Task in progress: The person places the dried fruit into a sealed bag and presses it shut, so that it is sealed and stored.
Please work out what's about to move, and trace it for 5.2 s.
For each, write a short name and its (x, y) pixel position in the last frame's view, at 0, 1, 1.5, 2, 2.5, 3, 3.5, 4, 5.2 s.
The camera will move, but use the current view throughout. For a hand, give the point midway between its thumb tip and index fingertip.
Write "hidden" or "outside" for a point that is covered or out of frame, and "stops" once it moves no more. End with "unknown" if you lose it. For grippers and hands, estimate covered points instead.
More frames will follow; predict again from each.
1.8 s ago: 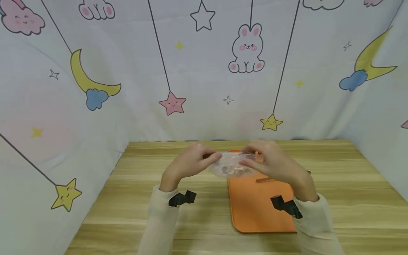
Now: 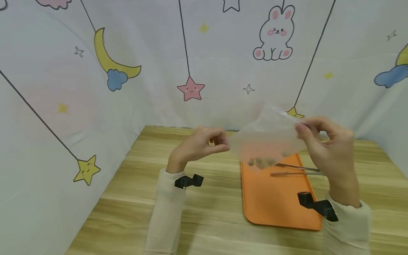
clear zip bag of dried fruit: (266, 140) (256, 159) (243, 144) (238, 133) (244, 139) (245, 145) (248, 160) (246, 163) (249, 167)
left hand: (224, 148) (236, 144) (220, 126) (210, 119) (211, 125) (219, 131) (229, 142) (243, 147) (246, 150)
right hand: (293, 126) (265, 140) (261, 148) (259, 163) (270, 167) (264, 169) (268, 142) (257, 148) (251, 151)

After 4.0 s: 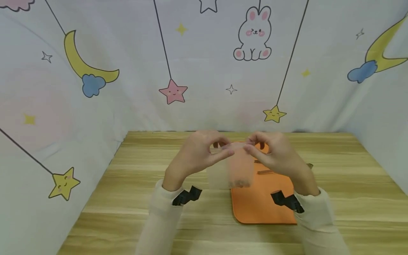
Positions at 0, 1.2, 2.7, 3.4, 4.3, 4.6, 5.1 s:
left hand: (227, 149) (230, 151) (232, 153) (229, 153) (222, 159) (217, 156) (210, 153)
right hand: (240, 149) (235, 152) (240, 155) (240, 156) (231, 158) (233, 154) (242, 152)

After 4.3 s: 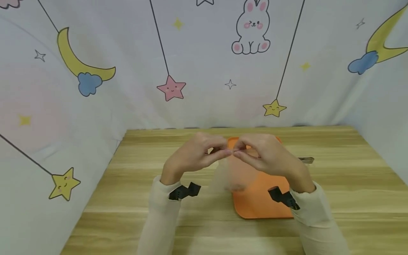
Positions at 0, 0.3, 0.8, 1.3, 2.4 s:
left hand: (222, 155) (217, 152) (209, 150) (203, 150) unknown
right hand: (231, 154) (233, 150) (242, 148) (252, 148) unknown

